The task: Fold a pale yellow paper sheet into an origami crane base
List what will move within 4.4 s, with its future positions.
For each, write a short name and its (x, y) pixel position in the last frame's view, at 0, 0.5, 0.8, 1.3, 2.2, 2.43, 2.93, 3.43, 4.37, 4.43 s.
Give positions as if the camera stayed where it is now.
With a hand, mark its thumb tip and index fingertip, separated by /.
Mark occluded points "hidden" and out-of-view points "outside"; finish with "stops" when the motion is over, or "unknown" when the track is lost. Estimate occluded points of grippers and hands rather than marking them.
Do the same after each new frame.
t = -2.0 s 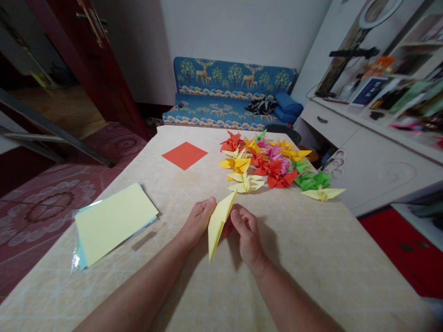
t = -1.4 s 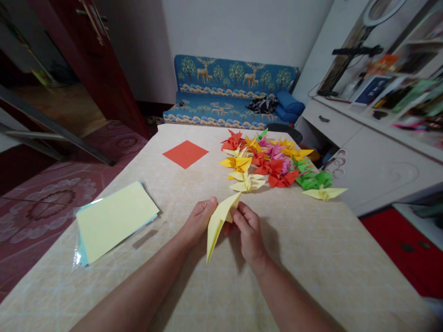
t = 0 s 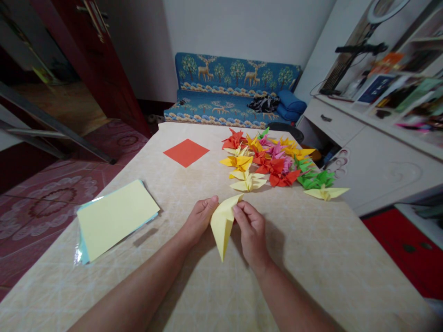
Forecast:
pale yellow folded paper: (223, 221) (225, 222) (223, 222) (231, 221) (240, 215) (241, 215) (245, 220) (241, 216) stops
left hand: (220, 198)/(224, 218) (223, 200)/(223, 214) (224, 201)/(223, 214) (225, 205)/(226, 214) (225, 202)/(224, 213) (226, 205)/(226, 216) (230, 209)/(233, 222) (228, 210)/(231, 207) (239, 230)/(238, 224) (237, 229)/(236, 225)
right hand: (235, 207)/(233, 216) (236, 208)/(233, 215) (233, 209)/(232, 213) (229, 211)/(243, 193) (238, 211)/(242, 205) (239, 211)/(242, 199) (238, 210)/(250, 192) (238, 212)/(238, 208) unknown

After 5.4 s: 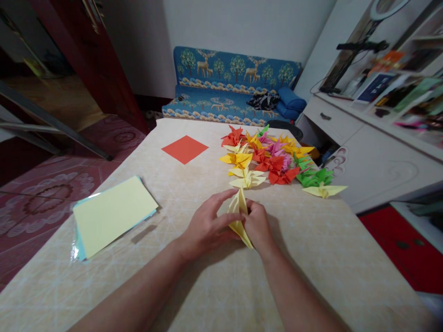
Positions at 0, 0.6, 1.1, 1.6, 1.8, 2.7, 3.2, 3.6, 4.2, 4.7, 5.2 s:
pale yellow folded paper: (239, 216) (236, 216) (231, 208) (230, 210) (229, 210) (230, 210) (221, 208) (222, 209) (226, 217) (233, 212) (235, 202)
left hand: (240, 233)/(242, 216) (235, 227)/(233, 227) (229, 224)/(227, 223) (225, 222)/(226, 222) (227, 222)/(229, 224) (223, 218)/(230, 214) (223, 209)/(222, 210) (221, 204)/(222, 207) (221, 207)/(224, 211) (232, 218)/(226, 204) (227, 210)/(222, 205)
right hand: (237, 210)/(234, 210) (239, 207)/(239, 214) (238, 208)/(237, 213) (238, 206)/(235, 208) (234, 210)/(233, 204) (236, 213)/(229, 209) (229, 210)/(232, 222) (229, 209)/(232, 216) (229, 207)/(232, 194) (238, 202)/(238, 207) (245, 198)/(244, 198)

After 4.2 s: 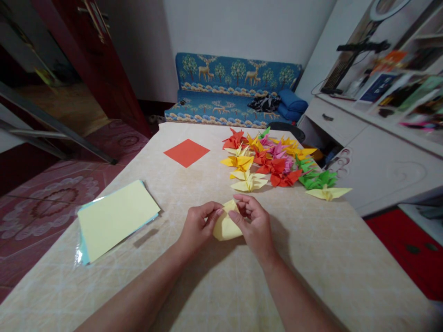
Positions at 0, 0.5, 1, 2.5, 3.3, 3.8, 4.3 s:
pale yellow folded paper: (227, 221) (235, 216) (237, 206) (225, 213) (221, 220) (224, 228) (226, 232)
left hand: (223, 211)/(226, 215) (233, 222)/(227, 208) (228, 214)/(223, 209) (224, 208)/(222, 208) (219, 204)/(221, 205) (225, 211)/(231, 211) (229, 214)/(229, 215)
right hand: (230, 211)/(234, 198) (240, 206)/(240, 210) (246, 202)/(245, 201) (227, 215)/(229, 214) (232, 210)/(226, 220) (232, 214)/(230, 217) (233, 213)/(232, 216)

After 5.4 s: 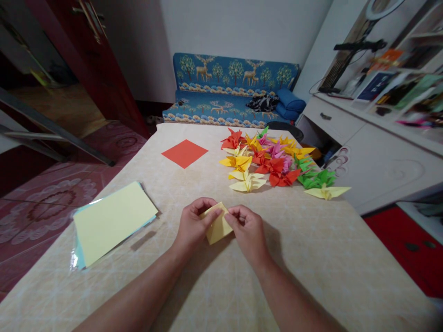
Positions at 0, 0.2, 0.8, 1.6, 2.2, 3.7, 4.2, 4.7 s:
pale yellow folded paper: (218, 224) (223, 218) (226, 224) (231, 221) (228, 221) (225, 215) (227, 203) (225, 202)
left hand: (223, 210)/(218, 209) (231, 219)/(224, 214) (224, 210)/(223, 210) (225, 211)/(225, 215) (222, 209)/(220, 214) (217, 207)/(211, 211) (221, 207)/(219, 218) (219, 205)/(216, 218)
right hand: (228, 212)/(227, 214) (234, 210)/(234, 213) (229, 214)/(231, 215) (237, 207)/(234, 208) (237, 207)/(234, 210) (232, 212)/(233, 211) (239, 213)/(229, 216) (235, 208)/(232, 213)

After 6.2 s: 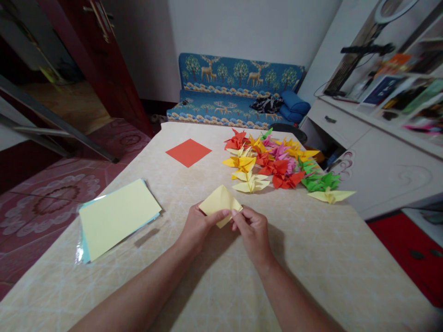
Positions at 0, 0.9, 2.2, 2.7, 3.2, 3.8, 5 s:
pale yellow folded paper: (220, 204) (227, 222) (235, 210) (236, 208) (235, 205) (228, 198) (223, 194)
left hand: (230, 211)/(227, 206) (228, 212)/(227, 211) (228, 211)/(222, 224) (231, 215)/(227, 225) (233, 218)/(230, 230) (233, 213)/(229, 223) (227, 209)/(219, 227)
right hand: (234, 211)/(235, 228) (228, 216)/(233, 224) (242, 205)/(241, 209) (244, 204)/(243, 208) (244, 204)/(243, 208) (226, 213)/(228, 212) (225, 217)/(224, 232)

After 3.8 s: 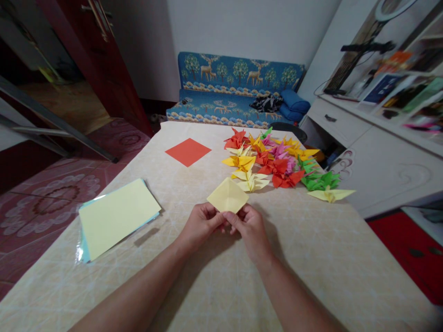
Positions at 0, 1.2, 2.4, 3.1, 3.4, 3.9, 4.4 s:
pale yellow folded paper: (228, 197) (222, 194) (226, 193) (224, 197) (222, 199) (230, 209) (232, 208)
left hand: (233, 213)/(228, 222) (227, 208)/(219, 226) (228, 208)/(221, 219) (230, 212)/(226, 229) (230, 211)/(230, 223) (238, 223)/(236, 227) (237, 222)/(234, 229)
right hand: (226, 212)/(228, 212) (224, 216)/(224, 231) (229, 214)/(227, 228) (235, 210)/(236, 223) (231, 212)/(232, 224) (246, 207)/(248, 217) (257, 199)/(241, 206)

